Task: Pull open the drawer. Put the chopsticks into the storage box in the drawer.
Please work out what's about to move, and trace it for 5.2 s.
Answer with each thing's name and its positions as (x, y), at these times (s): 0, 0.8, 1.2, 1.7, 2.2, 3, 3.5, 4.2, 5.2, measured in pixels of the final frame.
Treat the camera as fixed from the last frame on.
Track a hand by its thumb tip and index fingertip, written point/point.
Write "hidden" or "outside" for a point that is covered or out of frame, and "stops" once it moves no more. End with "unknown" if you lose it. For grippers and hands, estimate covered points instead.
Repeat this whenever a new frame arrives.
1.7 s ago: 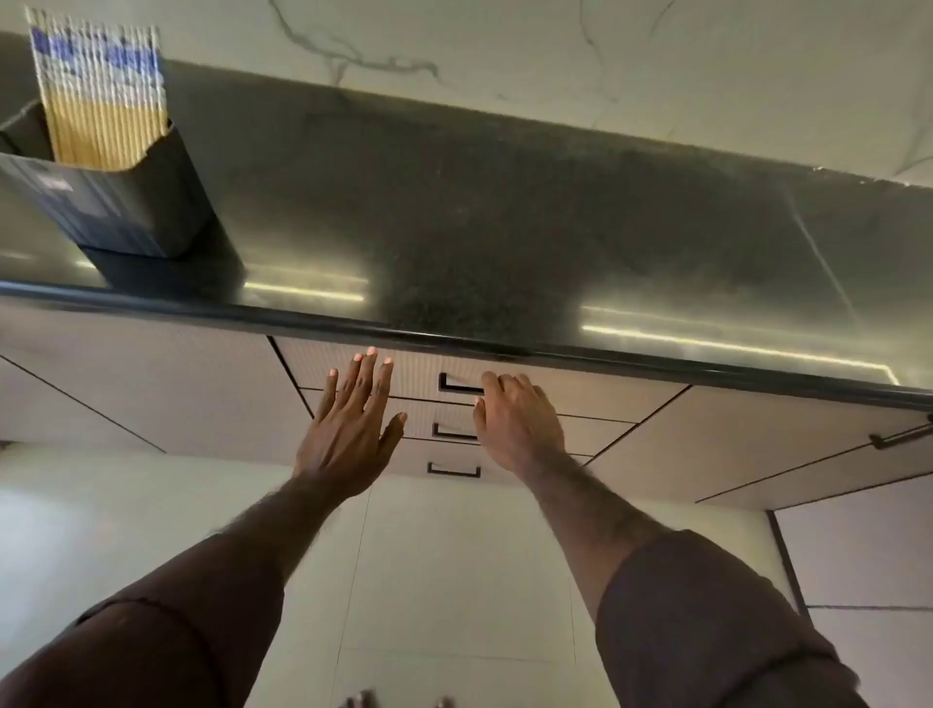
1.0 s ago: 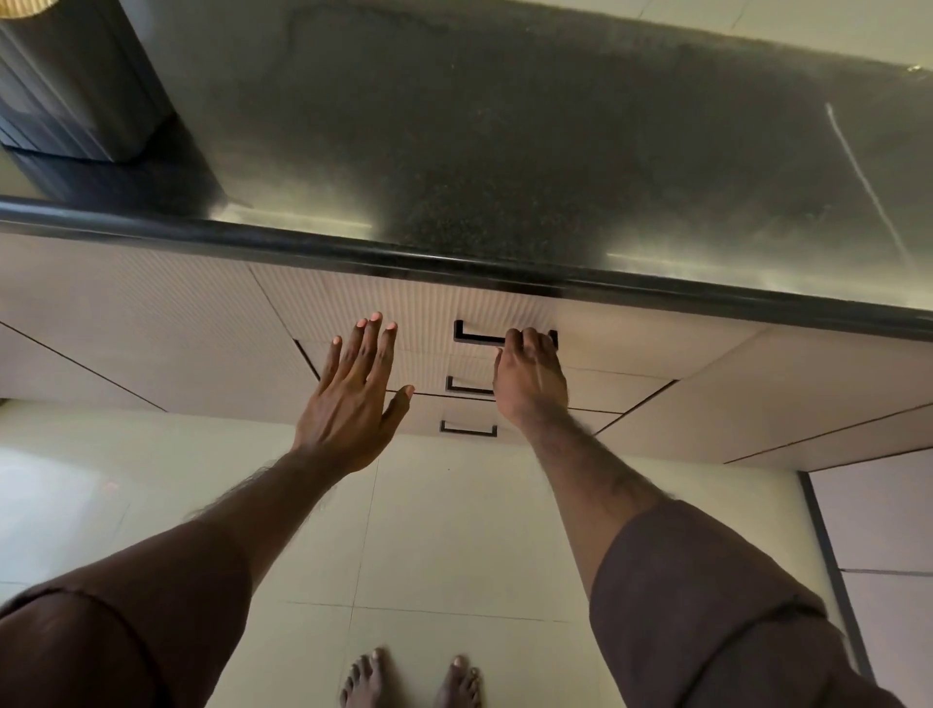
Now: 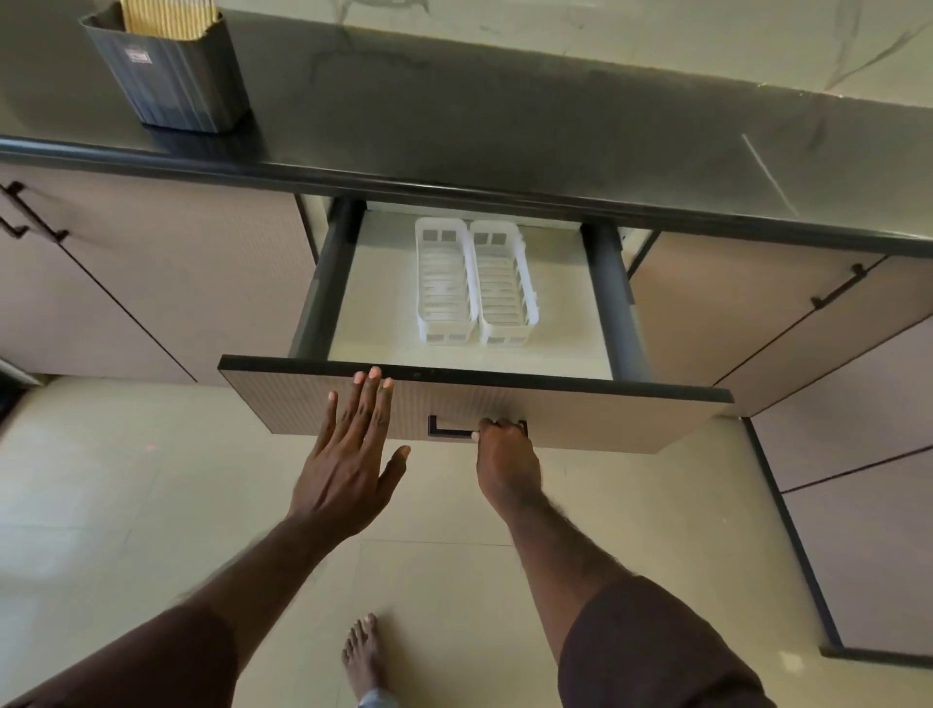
wide kitchen drawer with black handle: (474, 336) (529, 359) stops
bunch of blue-patterned wooden chopsticks: (132, 13) (132, 13) (132, 13) (132, 13) (132, 13) (130, 9) outside (421, 276) (428, 378)
left hand: (408, 445)/(385, 382) (282, 299)/(241, 200) (29, 123)/outside outside outside outside outside (391, 149)/(393, 144) (430, 328)/(435, 309)
right hand: (472, 442)/(480, 428) (325, 268)/(350, 275) (143, 135)/(168, 154) outside outside outside outside (383, 254)/(371, 255) (431, 338)/(431, 347)

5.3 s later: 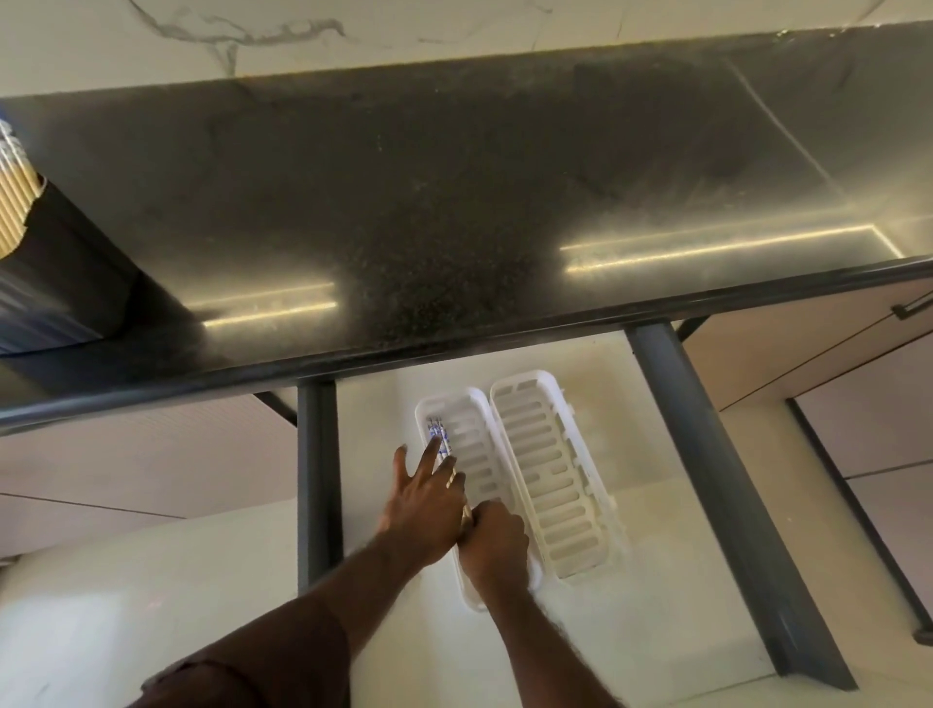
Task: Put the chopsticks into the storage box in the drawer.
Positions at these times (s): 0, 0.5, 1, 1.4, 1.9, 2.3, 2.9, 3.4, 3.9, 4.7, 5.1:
bunch of blue-patterned wooden chopsticks: (461, 511) (458, 513) (458, 499) (458, 488) stops
bunch of blue-patterned wooden chopsticks: outside outside outside outside outside outside outside outside (189, 379) (475, 484) (470, 504)
left hand: (465, 510)/(462, 468) (471, 504)/(468, 472) (154, 323)/(175, 279) outside outside outside outside unknown
right hand: (470, 517)/(473, 523) (470, 507)/(472, 495) (220, 368)/(205, 343) outside outside outside outside outside (261, 461)/(234, 474) (483, 506)/(493, 504) (479, 515)/(490, 518)

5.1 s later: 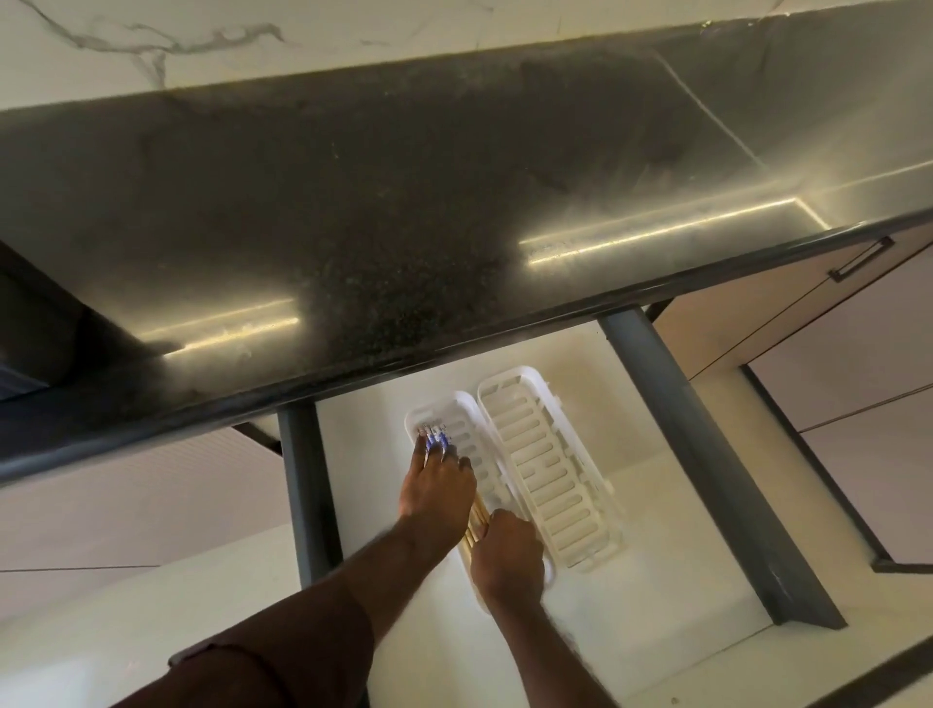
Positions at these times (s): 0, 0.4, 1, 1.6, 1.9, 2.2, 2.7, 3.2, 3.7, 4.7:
bunch of blue-patterned wooden chopsticks: (471, 508) (471, 515) (476, 531) stops
bunch of blue-patterned wooden chopsticks: outside outside outside outside outside outside outside outside outside (483, 475)
left hand: (471, 485)/(470, 445) (476, 502)/(471, 462) (442, 407)/(454, 363) outside outside outside outside outside unknown
right hand: (482, 517)/(492, 519) (486, 517)/(487, 500) (459, 443)/(461, 427) outside outside outside outside outside outside (502, 520)/(512, 514)

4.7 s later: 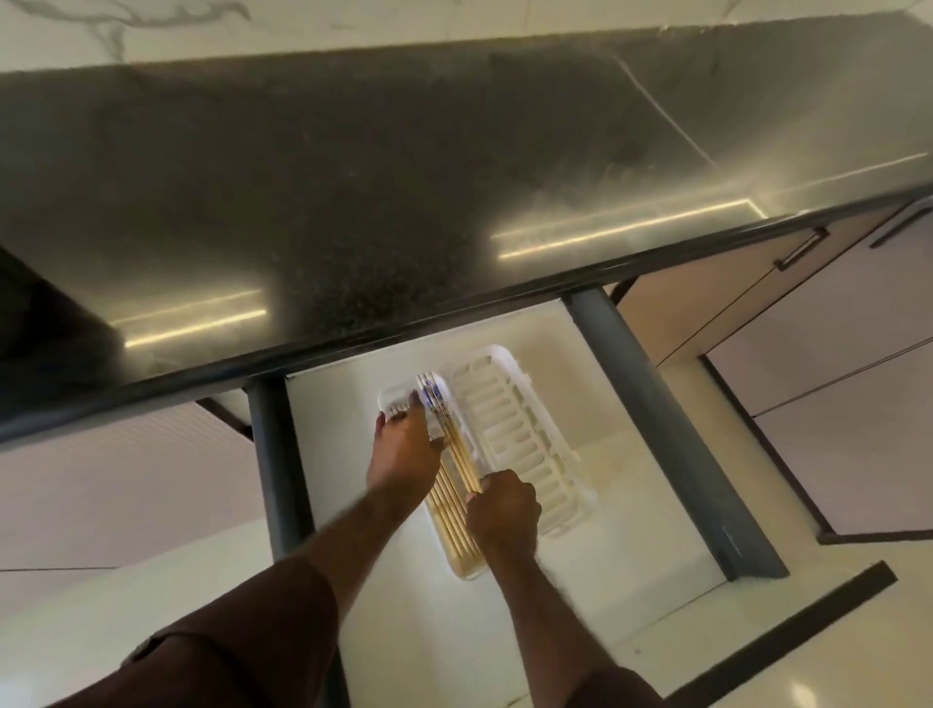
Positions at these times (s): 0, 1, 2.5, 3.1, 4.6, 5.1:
bunch of blue-patterned wooden chopsticks: (456, 450) (454, 484) (457, 464) stops
bunch of blue-patterned wooden chopsticks: outside outside outside outside outside (439, 359)
left hand: (442, 431)/(433, 396) (459, 465)/(447, 421) outside outside unknown
right hand: (475, 490)/(484, 485) (460, 499)/(468, 481) outside outside outside (458, 441)/(456, 457)

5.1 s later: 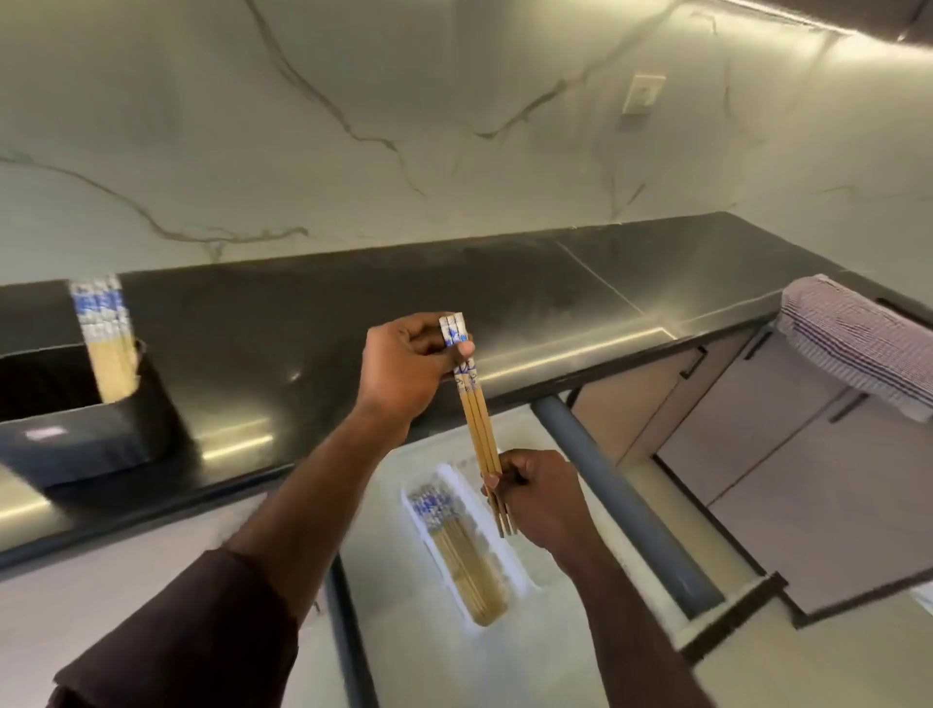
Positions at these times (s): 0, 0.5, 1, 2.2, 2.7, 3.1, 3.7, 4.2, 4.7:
bunch of blue-patterned wooden chopsticks: (478, 423) (517, 503) (503, 522) (499, 531) stops
bunch of blue-patterned wooden chopsticks: (98, 347) (98, 347) (98, 347) (98, 347) (98, 347) (98, 347) (98, 347) (98, 347) (74, 352)
left hand: (467, 350)/(458, 322) (508, 457)/(501, 417) (497, 495)/(494, 464) (496, 509)/(494, 515) (527, 443)/(526, 427) (356, 369)/(361, 344) outside/(5, 310) (52, 295)/(54, 267) (72, 292)/(72, 272)
right hand: (488, 473)/(487, 484) (533, 529)/(527, 538) (510, 537)/(516, 544) (514, 527)/(519, 532) (544, 454)/(540, 440) (392, 361)/(390, 346) outside/(7, 331) (77, 349)/(87, 320) (75, 346)/(80, 332)

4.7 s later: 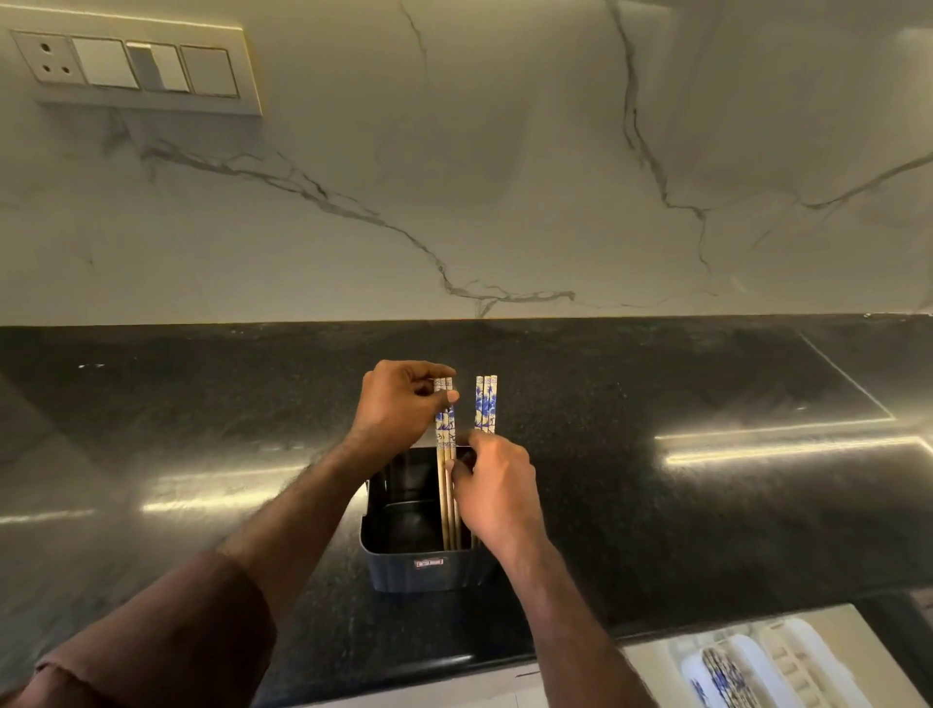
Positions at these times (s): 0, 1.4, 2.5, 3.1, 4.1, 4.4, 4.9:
bunch of blue-patterned wooden chopsticks: (448, 463) outside outside outside outside outside outside
left hand: (455, 396)/(453, 370) outside outside/(820, 659) outside/(816, 686) outside outside/(817, 694) outside
right hand: (450, 457)/(451, 439) outside outside outside outside outside outside

